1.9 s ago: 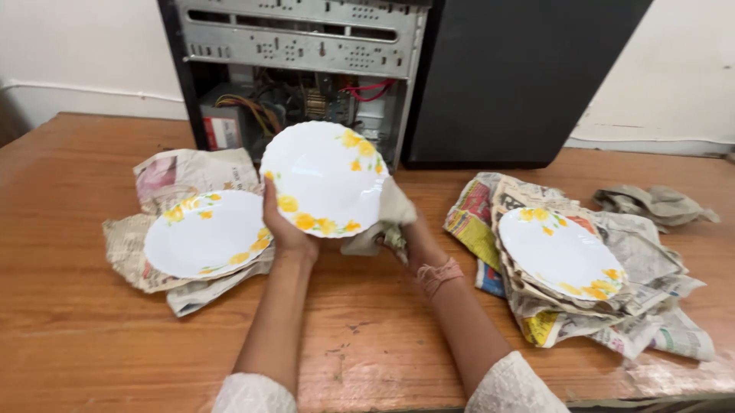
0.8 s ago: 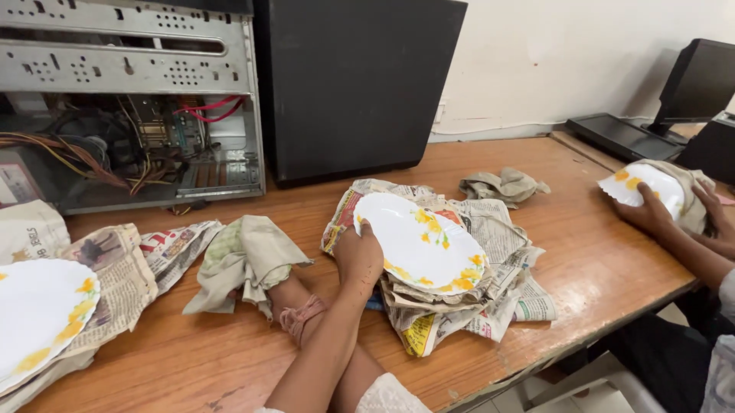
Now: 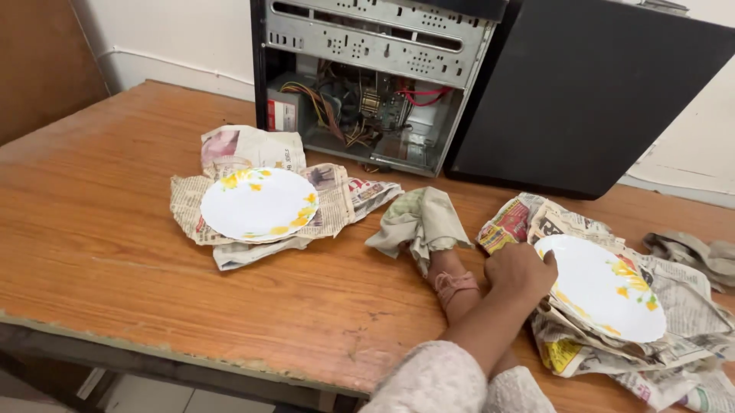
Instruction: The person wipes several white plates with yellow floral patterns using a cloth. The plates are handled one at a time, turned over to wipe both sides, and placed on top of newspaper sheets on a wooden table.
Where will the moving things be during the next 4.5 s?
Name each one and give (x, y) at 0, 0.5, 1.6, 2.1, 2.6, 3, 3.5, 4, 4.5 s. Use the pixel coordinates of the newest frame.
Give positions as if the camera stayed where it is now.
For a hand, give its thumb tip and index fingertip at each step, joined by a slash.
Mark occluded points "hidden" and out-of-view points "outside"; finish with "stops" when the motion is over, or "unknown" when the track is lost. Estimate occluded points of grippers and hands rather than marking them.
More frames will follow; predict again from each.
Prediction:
white plate with yellow flowers: (260, 204) (277, 216) (412, 200) (394, 208) (408, 181) (384, 211) (372, 194) (411, 183) (559, 230)
pale green wiping cloth: (419, 226) (429, 233) (410, 208) (397, 199) (451, 224) (368, 241) (402, 241) (424, 236) (594, 312)
yellowed newspaper sheet: (316, 204) (316, 204) (316, 204) (316, 204) (316, 204) (316, 204) (316, 204) (348, 140) (562, 91)
left hand: (552, 253)/(526, 263) (335, 224)/(299, 202) (386, 204)/(389, 204) (343, 194)/(357, 193) (334, 181)/(350, 183) (347, 192)/(378, 201) (330, 157)/(357, 158) (310, 150)/(305, 98) (491, 166)/(509, 149)
right hand: (499, 227)/(483, 232) (436, 210)/(420, 212) (404, 215)/(425, 182) (386, 212)/(399, 192) (421, 211)/(425, 202) (368, 233)/(367, 216) (415, 223)/(404, 217) (440, 225)/(431, 219) (640, 289)/(630, 278)

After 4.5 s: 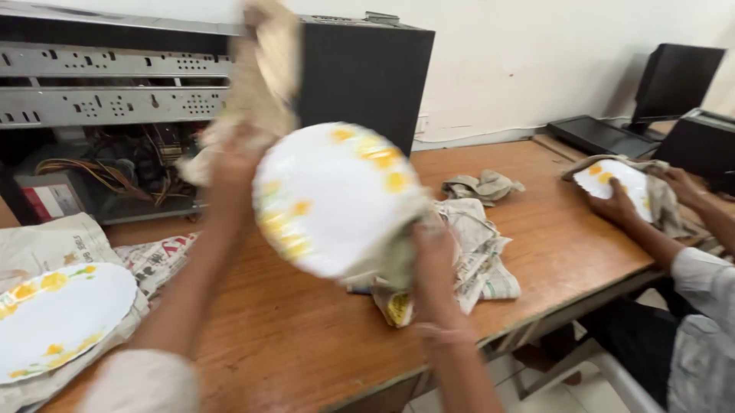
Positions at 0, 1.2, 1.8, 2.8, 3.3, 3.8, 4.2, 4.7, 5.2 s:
white plate with yellow flowers: (339, 201) (423, 223) (416, 244) stops
white plate with yellow flowers: (55, 320) (55, 320) (63, 320) (50, 242) (231, 248) (212, 247) (233, 225) (174, 247) (194, 257)
pale green wiping cloth: (393, 252) (455, 236) (282, 217) (245, 251) (271, 234) (252, 239) (273, 226) (172, 274) (218, 256)
yellowed newspaper sheet: (255, 92) (465, 270) stops
left hand: (268, 166)/(276, 146) (369, 257)/(348, 224) (144, 319)/(103, 316) (35, 250)/(36, 265) (161, 236)/(193, 239) (135, 240)/(151, 239) (166, 273)/(110, 279) (79, 253)/(142, 222) (149, 260)/(180, 243)
right hand: (412, 221)/(406, 215) (461, 227)/(468, 227) (290, 198)/(305, 188) (253, 242)/(256, 226) (258, 231)/(259, 217) (255, 219)/(263, 214) (286, 198)/(282, 194) (203, 287)/(185, 278) (207, 265)/(211, 242)

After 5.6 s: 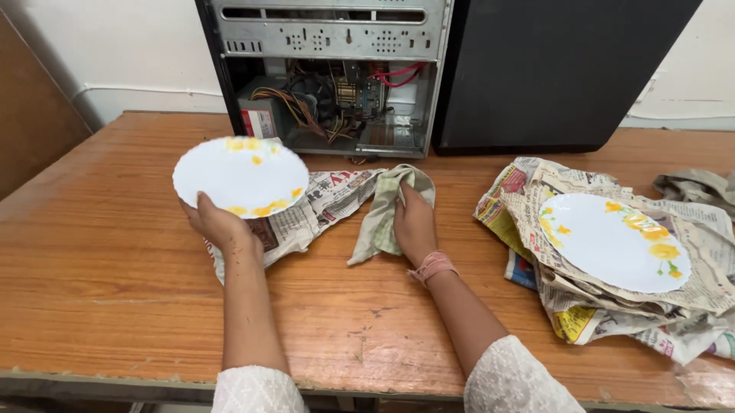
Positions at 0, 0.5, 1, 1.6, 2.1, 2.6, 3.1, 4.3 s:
white plate with yellow flowers: (613, 242) (613, 242) (613, 242) (605, 231) (568, 150) (359, 154) (388, 169) (345, 178)
white plate with yellow flowers: (241, 177) (250, 202) stops
pale green wiping cloth: (388, 210) (388, 212) (410, 192) (392, 203) (385, 206) (427, 175) (457, 135) (401, 203)
left hand: (199, 195)/(187, 181) (221, 223)/(200, 227) (421, 171)/(406, 121) (580, 271)/(554, 260) (540, 151)/(534, 159) (299, 147)/(320, 143) (332, 149)/(352, 158) (311, 148)/(331, 137)
right hand: (398, 198)/(400, 181) (400, 197)/(403, 181) (400, 192)/(401, 174) (406, 192)/(408, 175) (399, 194)/(406, 182) (427, 186)/(433, 162) (422, 162)/(440, 134) (399, 188)/(398, 179)

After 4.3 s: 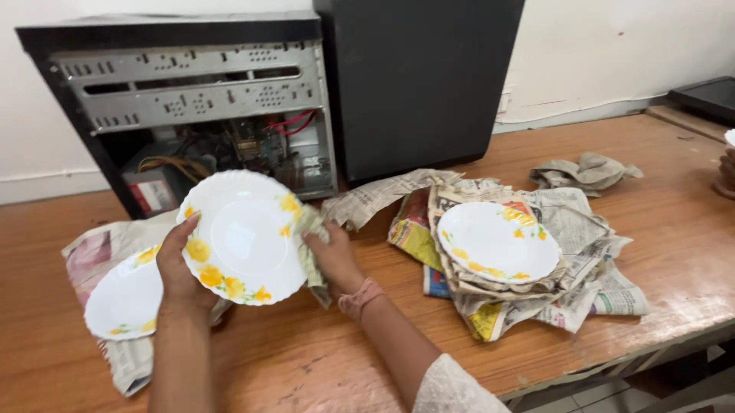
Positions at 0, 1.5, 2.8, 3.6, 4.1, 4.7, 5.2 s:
white plate with yellow flowers: (498, 242) (498, 242) (498, 242) (498, 242) (498, 248) (341, 163) (310, 213)
white plate with yellow flowers: (245, 237) (263, 239) (152, 283) (141, 295) stops
pale green wiping cloth: (311, 247) (315, 253) (239, 272) (309, 272) (302, 272) (329, 253) (326, 198)
yellowed newspaper sheet: (385, 195) (105, 275) (89, 259) stops
left hand: (192, 219)/(218, 200) (100, 304)/(72, 314) (96, 302)/(54, 307) (431, 265)/(456, 230) (450, 256)/(447, 259) (314, 218)/(307, 213) (286, 219)/(294, 211)
right hand: (305, 233)/(304, 223) (309, 240)/(307, 232) (227, 253)/(245, 236) (301, 279)/(307, 255) (295, 277)/(300, 257) (335, 240)/(335, 225) (316, 217)/(324, 195)

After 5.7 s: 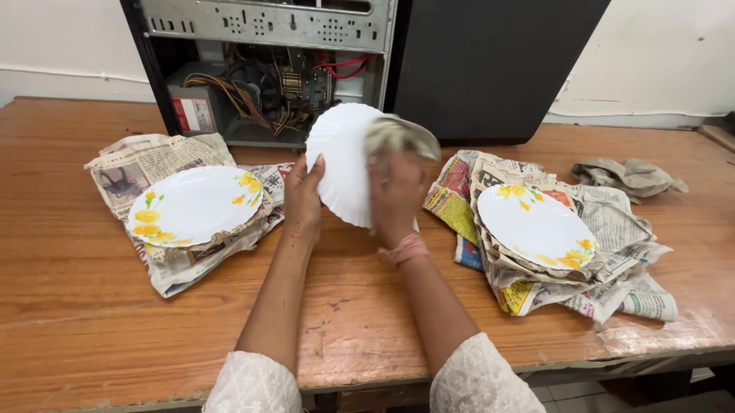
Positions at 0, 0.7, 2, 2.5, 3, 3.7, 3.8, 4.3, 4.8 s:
white plate with yellow flowers: (359, 165) (334, 165) (175, 184) (177, 187) (175, 194) (179, 196) (178, 196) (180, 198) (183, 206)
pale green wiping cloth: (400, 142) (328, 172) (368, 193) stops
left hand: (321, 155)/(330, 151) (275, 140)/(321, 136) (135, 200)/(110, 198) (158, 197)/(91, 197) (167, 221)/(107, 233) (172, 214)/(106, 234) (173, 213)/(104, 234) (170, 216)/(101, 230) (488, 255)/(508, 195)
right hand: (371, 162)/(380, 145) (332, 200)/(328, 180) (363, 183)/(367, 190) (364, 185)/(369, 194) (360, 185)/(364, 188) (359, 186)/(362, 188) (359, 186)/(362, 191) (359, 187)/(362, 187) (360, 189)/(363, 193)

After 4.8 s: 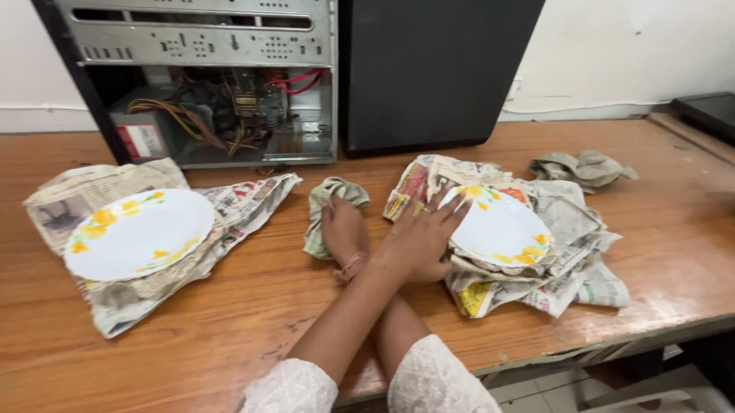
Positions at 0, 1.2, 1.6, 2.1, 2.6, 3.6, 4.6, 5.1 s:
white plate with yellow flowers: (496, 226) (371, 145) (299, 174) (296, 177) (283, 188) (133, 191) (139, 221) (130, 223)
pale green wiping cloth: (331, 211) (337, 224) (338, 163) (342, 213) (272, 194) (319, 211) (317, 216) (310, 217)
left hand: (451, 259)/(465, 199) (338, 154)/(333, 161) (259, 170)/(264, 182) (234, 178)/(248, 180) (249, 178)/(269, 174) (116, 210)/(68, 207) (94, 249)/(54, 255) (103, 255)/(50, 274)
right hand: (324, 203)/(328, 206) (339, 204)/(341, 204) (311, 188)/(319, 173) (334, 169)/(330, 162) (266, 236)/(265, 206) (323, 187)/(315, 184) (317, 194)/(310, 194) (316, 196)/(310, 195)

